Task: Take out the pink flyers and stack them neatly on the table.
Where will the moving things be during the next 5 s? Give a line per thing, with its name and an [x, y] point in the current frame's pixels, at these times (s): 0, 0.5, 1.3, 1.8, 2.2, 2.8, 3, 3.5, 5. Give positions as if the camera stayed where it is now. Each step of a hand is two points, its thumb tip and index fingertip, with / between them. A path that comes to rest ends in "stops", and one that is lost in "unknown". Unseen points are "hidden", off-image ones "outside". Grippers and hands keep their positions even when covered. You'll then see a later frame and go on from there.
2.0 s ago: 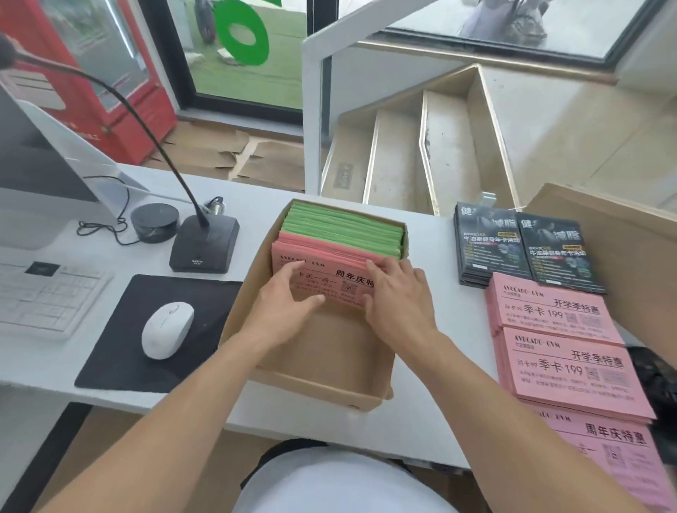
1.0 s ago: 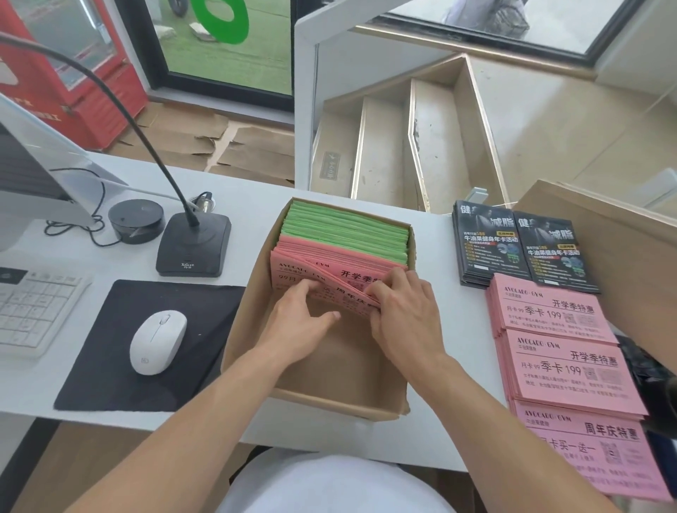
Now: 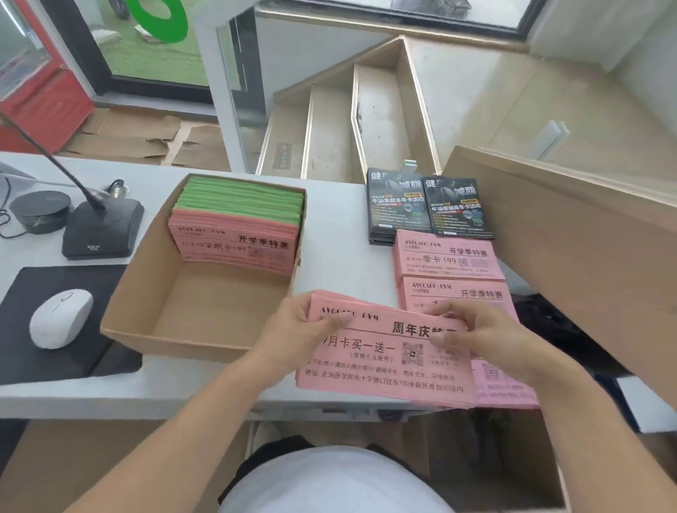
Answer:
bundle of pink flyers: [385, 351] [356, 363] [358, 367] [477, 374] [474, 375] [479, 376] [482, 377] [474, 374] [469, 369]
left hand: [348, 316]/[349, 310] [321, 376]/[322, 369] [309, 386]/[306, 371] [426, 359]/[417, 327] [430, 362]/[409, 320] [443, 392]/[431, 328] [444, 389]/[433, 331] [452, 401]/[427, 327] [221, 263]/[190, 222]
right hand: [431, 340]/[423, 325] [397, 350]/[395, 343] [402, 345]/[405, 333] [518, 364]/[530, 345] [512, 363]/[531, 335] [494, 405]/[500, 358] [498, 406]/[502, 361] [490, 408]/[500, 363] [271, 257]/[265, 240]

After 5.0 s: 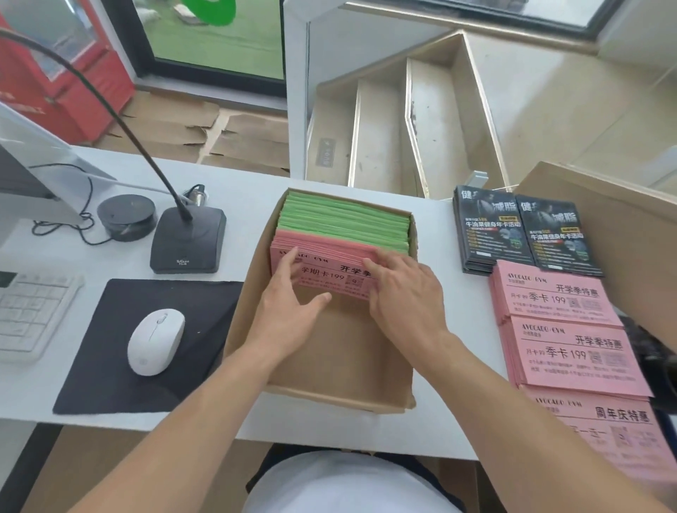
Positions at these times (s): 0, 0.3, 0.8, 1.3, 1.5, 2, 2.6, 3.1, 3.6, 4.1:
bundle of pink flyers: [330, 271] [330, 273] [329, 275] [329, 270] [330, 271] [326, 273] [347, 282] [520, 394] [453, 406] [541, 424]
left hand: [329, 294]/[294, 245] [330, 295]/[293, 239] [331, 295]/[291, 238] [335, 297]/[295, 240] [338, 298]/[297, 241] [337, 301]/[299, 243] [325, 281]/[269, 213] [542, 432]/[514, 401] [451, 446]/[438, 427] [519, 437]/[514, 420]
right hand: [378, 288]/[371, 269] [379, 296]/[365, 277] [382, 304]/[363, 278] [378, 304]/[366, 261] [374, 309]/[366, 262] [378, 302]/[362, 267] [431, 291]/[402, 269] [605, 385]/[587, 370] [512, 396]/[499, 375] [617, 411]/[632, 381]

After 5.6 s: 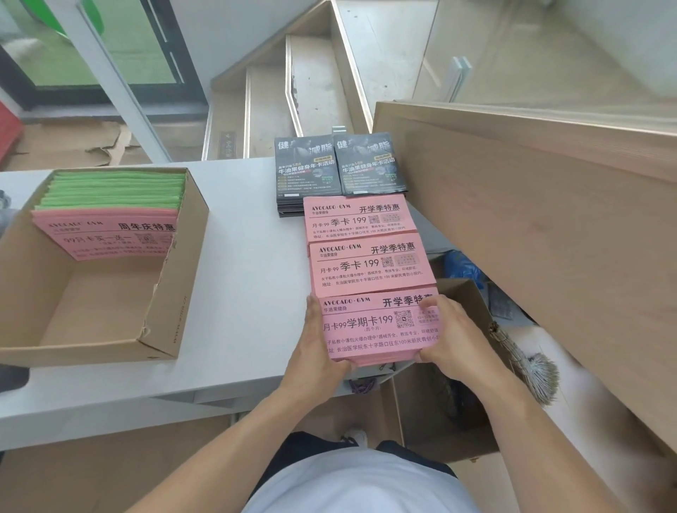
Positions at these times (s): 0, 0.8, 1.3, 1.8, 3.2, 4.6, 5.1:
bundle of pink flyers: [380, 326] [379, 323] [368, 314] stops
bundle of pink flyers: [108, 235] [108, 235] [108, 235] [89, 231] [105, 237] [358, 238] [355, 211]
left hand: [352, 354]/[316, 285] [370, 341]/[307, 277] [175, 291]/[132, 251] [94, 259]/[62, 230] [98, 252]/[51, 207] [316, 253]/[327, 239] [320, 206]/[308, 199]
right hand: [413, 356]/[421, 304] [403, 340]/[420, 282] [202, 273]/[196, 252] [136, 242]/[134, 208] [154, 240]/[143, 217] [396, 240]/[392, 228] [395, 203]/[397, 194]

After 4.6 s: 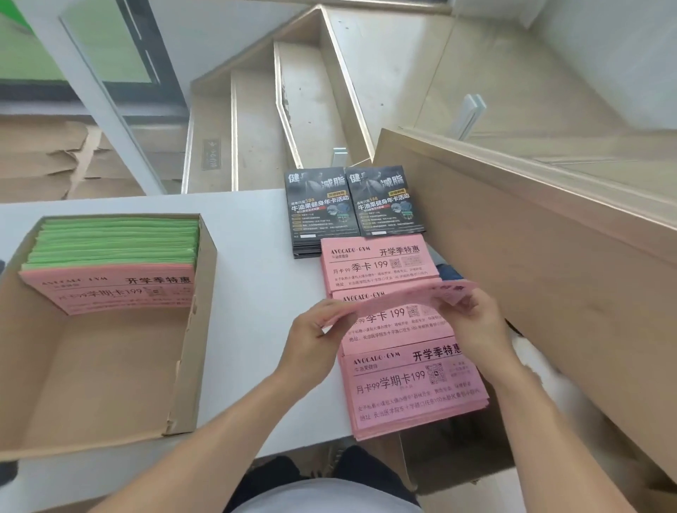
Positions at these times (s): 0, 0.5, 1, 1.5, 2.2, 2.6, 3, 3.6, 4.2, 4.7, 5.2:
bundle of pink flyers: [394, 298] [377, 257] stops
bundle of pink flyers: [111, 290] [111, 290] [111, 290] [111, 290] [103, 294] [105, 302] [102, 299] [98, 302] [89, 298] [278, 306] [269, 337]
left hand: [351, 316]/[367, 305] [343, 254]/[329, 245] [359, 279]/[347, 260] [318, 272]/[289, 235] [101, 319]/[82, 276] [95, 315]/[72, 274] [99, 314]/[69, 273] [97, 314]/[66, 271] [70, 314]/[35, 248] [260, 336]/[265, 323] [242, 369]/[242, 357]
right hand: [432, 300]/[430, 288] [420, 250]/[422, 240] [420, 272]/[418, 254] [352, 248]/[350, 226] [165, 287]/[161, 274] [167, 297]/[163, 280] [168, 292]/[160, 270] [165, 291]/[156, 278] [201, 268]/[176, 268] [324, 291]/[310, 288] [312, 314]/[300, 303]

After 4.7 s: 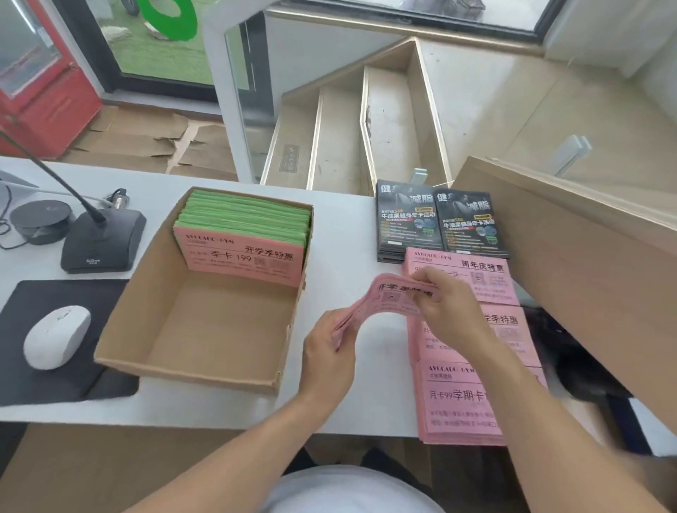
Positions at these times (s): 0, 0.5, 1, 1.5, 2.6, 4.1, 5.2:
bundle of pink flyers: [381, 296] [359, 321] [397, 289] [472, 336] [465, 332] stops
bundle of pink flyers: [240, 257] [240, 257] [240, 257] [240, 257] [240, 257] [235, 257] [313, 267]
left hand: [358, 320]/[364, 310] [330, 347]/[332, 337] [379, 289]/[379, 276] [433, 337]/[419, 317] [443, 329]/[422, 302] [229, 270]/[214, 253] [283, 269]/[294, 247]
right hand: [416, 293]/[405, 287] [398, 312]/[389, 299] [434, 294]/[428, 287] [525, 327]/[524, 318] [519, 343]/[510, 321] [277, 261]/[271, 248] [392, 262]/[376, 252]

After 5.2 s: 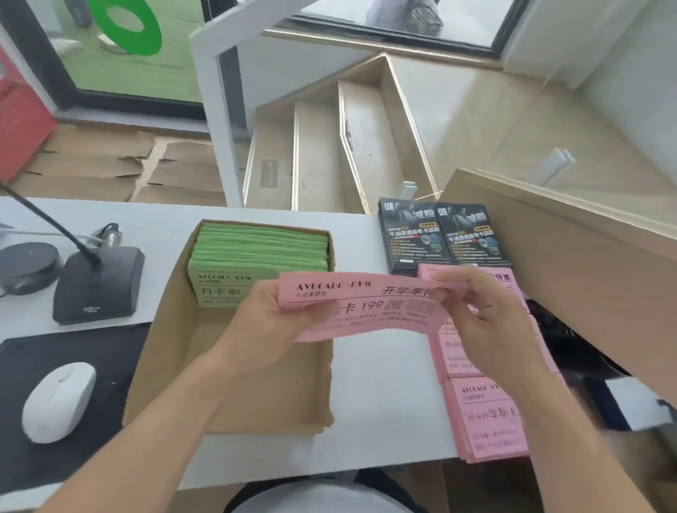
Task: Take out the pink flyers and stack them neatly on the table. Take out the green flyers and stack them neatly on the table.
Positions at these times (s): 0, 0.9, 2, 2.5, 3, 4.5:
bundle of pink flyers: [365, 305] [553, 413] [522, 417] [522, 416] [520, 415] [518, 387]
open cardboard box: [241, 333] [241, 333] [241, 333] [241, 333] [241, 333] [253, 342]
left hand: [334, 309]/[341, 284] [506, 418]/[522, 410] [489, 440]/[480, 397] [481, 448]/[468, 378] [491, 450]/[466, 375] [278, 323]/[258, 290]
right hand: [440, 293]/[430, 285] [590, 415]/[596, 391] [564, 446]/[567, 414] [559, 448]/[567, 415] [558, 452]/[567, 419] [318, 334]/[314, 301]

